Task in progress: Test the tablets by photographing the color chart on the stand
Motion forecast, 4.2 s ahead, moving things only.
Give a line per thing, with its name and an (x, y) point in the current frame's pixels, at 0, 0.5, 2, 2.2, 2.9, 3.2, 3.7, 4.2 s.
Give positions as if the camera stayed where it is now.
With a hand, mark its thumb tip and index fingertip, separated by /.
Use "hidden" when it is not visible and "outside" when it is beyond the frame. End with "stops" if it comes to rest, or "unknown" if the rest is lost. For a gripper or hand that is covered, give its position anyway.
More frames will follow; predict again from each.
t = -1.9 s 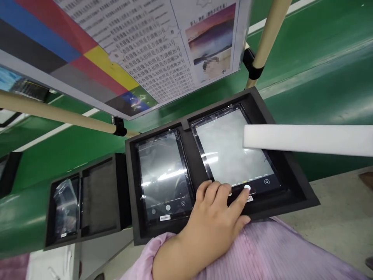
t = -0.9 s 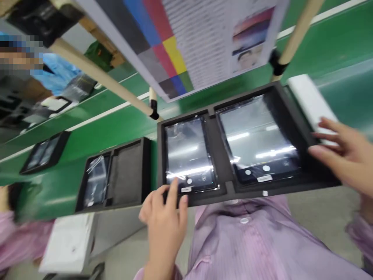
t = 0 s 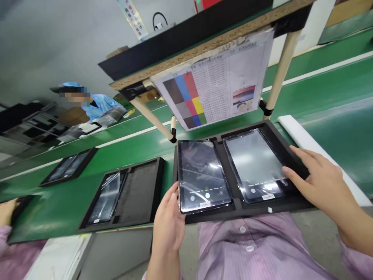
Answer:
black tablet in film: (202, 175) (194, 161) (209, 169) (214, 180) (191, 185) (187, 186) stops
black tablet in film: (256, 165) (256, 165) (256, 165) (256, 165) (256, 165) (259, 168) (260, 163) (227, 150)
left hand: (177, 190)/(177, 184) (165, 198)/(165, 178) (177, 192)/(178, 173) (177, 195)/(177, 176) (174, 183)/(175, 173) (167, 185)/(164, 173) (211, 204)/(207, 175) (226, 204)/(173, 183)
right hand: (283, 165)/(285, 149) (234, 171)/(224, 153) (252, 166)/(231, 141) (260, 166)/(246, 118) unknown

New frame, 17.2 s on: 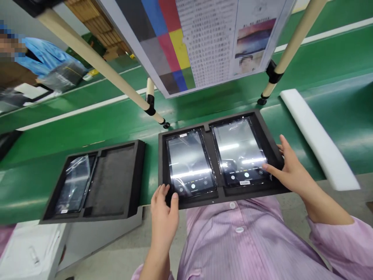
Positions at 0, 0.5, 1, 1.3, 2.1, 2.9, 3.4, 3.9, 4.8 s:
black foam tray with two tablets: (219, 159) (221, 168) stops
black tablet with top label: (190, 164) (190, 167) (193, 145) (213, 132) (219, 131) (210, 171) (185, 169) stops
black tablet in film: (240, 152) (240, 152) (240, 152) (240, 152) (240, 152) (240, 152) (240, 152) (243, 154) (219, 118)
left hand: (175, 192)/(170, 185) (166, 179)/(171, 167) (128, 220)/(142, 174) (201, 205)/(140, 168) (220, 185)/(142, 171) (160, 184)/(165, 164) (160, 168)/(164, 163) (190, 179)/(194, 166) (218, 181)/(154, 157)
right hand: (261, 163)/(277, 137) (257, 155)/(261, 134) (238, 162)/(225, 129) (269, 139)/(233, 125) (274, 143)/(236, 132) (261, 153)/(275, 77) (257, 160)/(262, 163) (251, 155)/(259, 133) (276, 127)/(227, 137)

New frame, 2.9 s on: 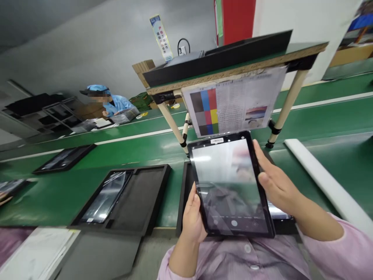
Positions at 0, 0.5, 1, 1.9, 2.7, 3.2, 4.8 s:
black tablet with top label: (230, 185) (205, 193) stops
black tablet in film: (277, 206) (277, 206) (247, 182) (231, 157) (232, 162) (246, 176) (255, 186)
left hand: (195, 192)/(196, 181) (186, 188)/(187, 185) (210, 199)/(213, 189) (234, 197)/(193, 173) (197, 187)/(196, 171) (211, 187)/(208, 176) (205, 199)/(210, 191)
right hand: (258, 172)/(259, 140) (267, 193)/(274, 198) (260, 184)/(267, 170) (265, 160)/(241, 166) (271, 169)/(241, 165) (279, 169)/(276, 136) (273, 186)/(265, 186)

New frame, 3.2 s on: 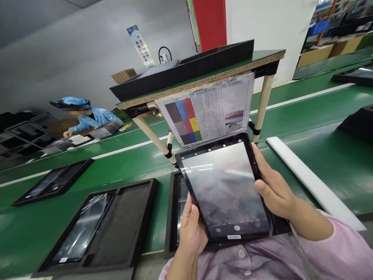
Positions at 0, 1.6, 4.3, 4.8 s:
black tablet in film: (224, 189) (242, 190) hidden hidden
black foam tray with one tablet: (99, 231) (99, 231) (141, 210) (173, 208)
black tablet in wrinkled film: (83, 228) (83, 228) (104, 223) (152, 219)
left hand: (194, 202)/(193, 189) (195, 213)/(199, 203) (161, 228)/(155, 226) (203, 239)/(199, 223)
right hand: (254, 177)/(249, 142) (258, 189)/(253, 189) unknown

